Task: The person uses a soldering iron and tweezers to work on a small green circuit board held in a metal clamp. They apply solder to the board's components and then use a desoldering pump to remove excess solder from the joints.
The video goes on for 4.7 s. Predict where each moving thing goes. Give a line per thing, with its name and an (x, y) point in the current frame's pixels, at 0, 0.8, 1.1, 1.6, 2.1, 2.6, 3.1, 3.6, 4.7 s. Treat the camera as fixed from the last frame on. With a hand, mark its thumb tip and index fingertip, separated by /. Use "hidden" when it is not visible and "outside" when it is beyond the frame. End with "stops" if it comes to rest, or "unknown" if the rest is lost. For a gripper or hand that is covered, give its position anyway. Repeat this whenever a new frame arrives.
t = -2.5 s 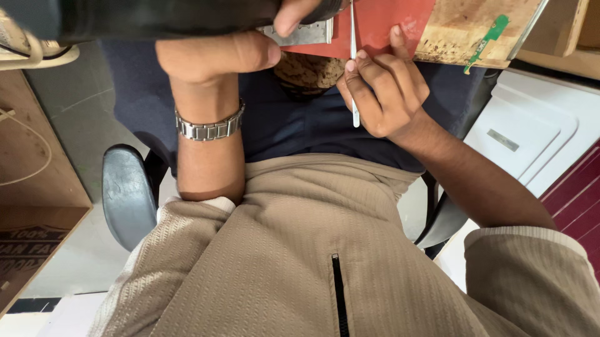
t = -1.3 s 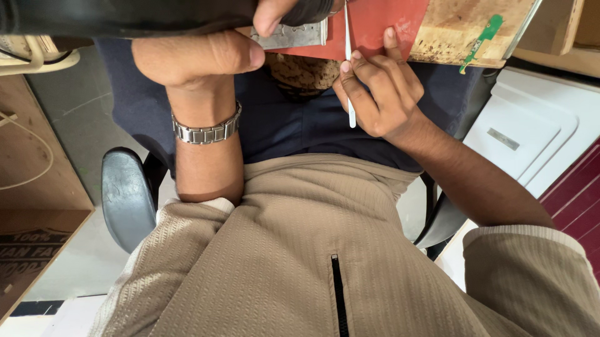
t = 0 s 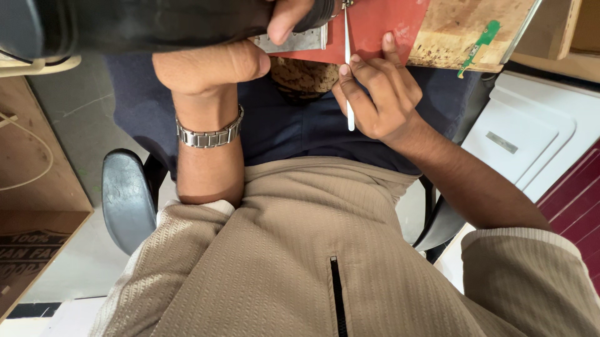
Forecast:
left hand: (266, 49)/(248, 22) (264, 49)/(247, 39) (263, 46)/(246, 36) (263, 43)/(248, 35) (260, 47)/(245, 39) (261, 47)/(246, 39) (262, 46)/(247, 41) (262, 46)/(247, 41) (268, 49)/(251, 43)

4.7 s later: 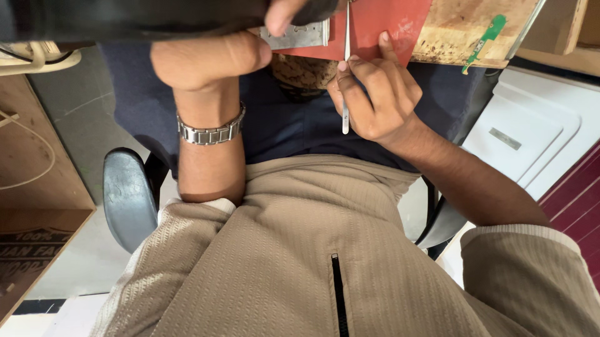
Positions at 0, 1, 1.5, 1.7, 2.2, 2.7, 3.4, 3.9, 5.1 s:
black hot air gun: (164, 15) (164, 16) (164, 16) (163, 16) (163, 17) (162, 19) (163, 21) (161, 19) (147, 9)
metal tweezers: (347, 67) (346, 68) (349, 70) (352, 71) (355, 74) (358, 73) (361, 76) (508, 90) (367, 83)
left hand: (267, 45)/(250, 38) (264, 39)/(246, 39) (264, 37)/(246, 40) (263, 37)/(245, 40) (262, 35)/(244, 38) (257, 40)/(239, 36) (251, 43)/(231, 32) (245, 43)/(222, 24) (235, 41)/outside
right hand: (351, 64)/(348, 68) (348, 66)/(345, 65) (349, 68)/(348, 65) (350, 65)/(350, 65) (353, 68)/(355, 65) (354, 67)/(358, 66) (360, 73)/(362, 67) (533, 85)/(494, 64) (365, 76)/(367, 66)

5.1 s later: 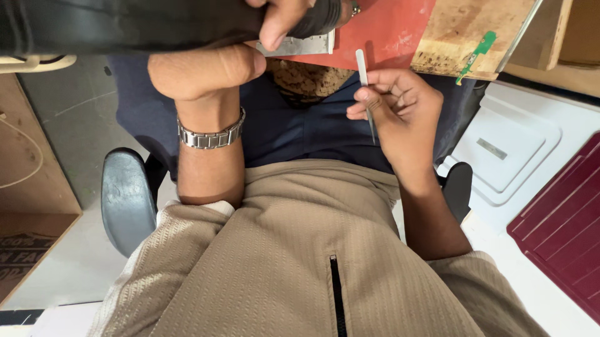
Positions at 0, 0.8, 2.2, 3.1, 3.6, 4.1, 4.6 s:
metal tweezers: (367, 96) (451, 64) (396, 67) (391, 69) (388, 69) (397, 67) (392, 66)
left hand: (246, 54)/(223, 16) (255, 68)/(244, 14) (256, 65)/(248, 14) (254, 69)/(246, 17) (253, 70)/(247, 13) stops
right hand: (365, 89)/(366, 80) (426, 59)/(437, 53) (378, 51)/(388, 54) (373, 55)/(384, 61) (372, 53)/(379, 57) (381, 54)/(391, 55) (376, 53)/(385, 56)

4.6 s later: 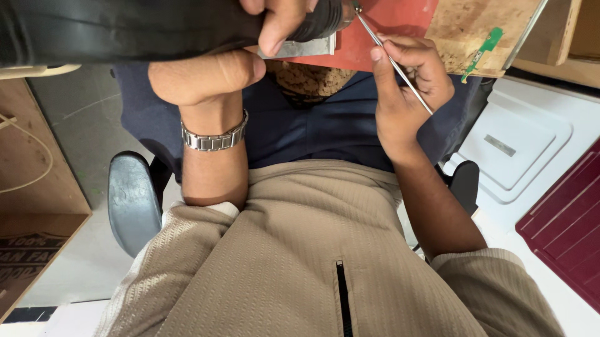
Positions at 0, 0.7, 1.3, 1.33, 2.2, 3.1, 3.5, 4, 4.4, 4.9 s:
metal tweezers: (395, 64) (392, 65) (389, 67) (388, 67) (379, 67) (362, 72) (356, 74) (358, 72) (359, 74) (362, 70)
left hand: (250, 67)/(238, 12) (249, 66)/(238, 13) (250, 67)/(240, 19) (249, 66)/(240, 18) (257, 62)/(250, 17) (265, 65)/(264, 13) (256, 70)/(250, 15) (250, 63)/(234, 14) (249, 64)/(236, 18) (251, 65)/(239, 17)
right hand: (378, 50)/(388, 53) (375, 49)/(385, 52) (370, 53)/(382, 55) (370, 53)/(382, 55) (364, 53)/(376, 57) (353, 68)/(362, 71) (346, 66)/(354, 67) (349, 63)/(356, 71) (350, 62)/(357, 72) (354, 66)/(362, 70)

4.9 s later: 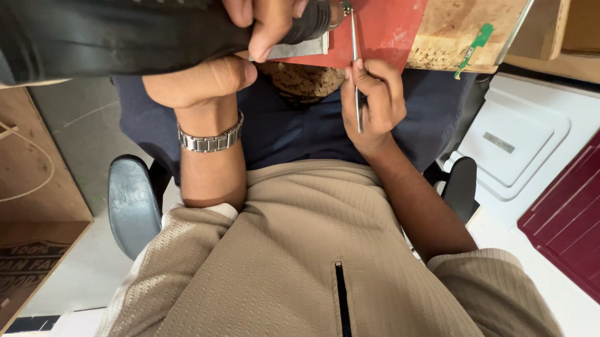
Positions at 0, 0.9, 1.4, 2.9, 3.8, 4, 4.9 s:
black hot air gun: (164, 35) (168, 35) (169, 35) (169, 36) (191, 34) (191, 27) (193, 28)
left hand: (245, 69)/(231, 21) (248, 69)/(233, 22) (249, 71)/(234, 21) (252, 71)/(238, 21) (274, 67)/(274, 23) (278, 64)/(273, 22) (280, 60)/(273, 24)
right hand: (348, 67)/(356, 71) (343, 65)/(350, 74) (344, 67)/(352, 76) (342, 67)/(348, 77) stops

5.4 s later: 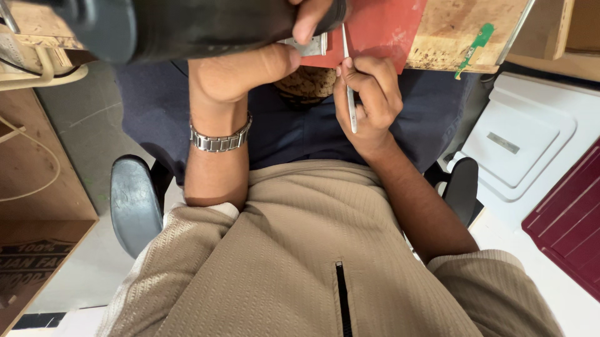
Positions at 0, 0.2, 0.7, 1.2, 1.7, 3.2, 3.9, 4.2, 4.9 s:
black hot air gun: (206, 24) (212, 22) (196, 25) (193, 23) (184, 24) (179, 26) (179, 27) (181, 24) (199, 21)
left hand: (289, 54)/(291, 29) (295, 55)/(290, 51) (290, 46)/(284, 33) (288, 45)/(282, 31) (288, 46)/(285, 38) (275, 48)/(269, 34) (277, 48)/(272, 33) (277, 50)/(269, 30) (283, 50)/(279, 32)

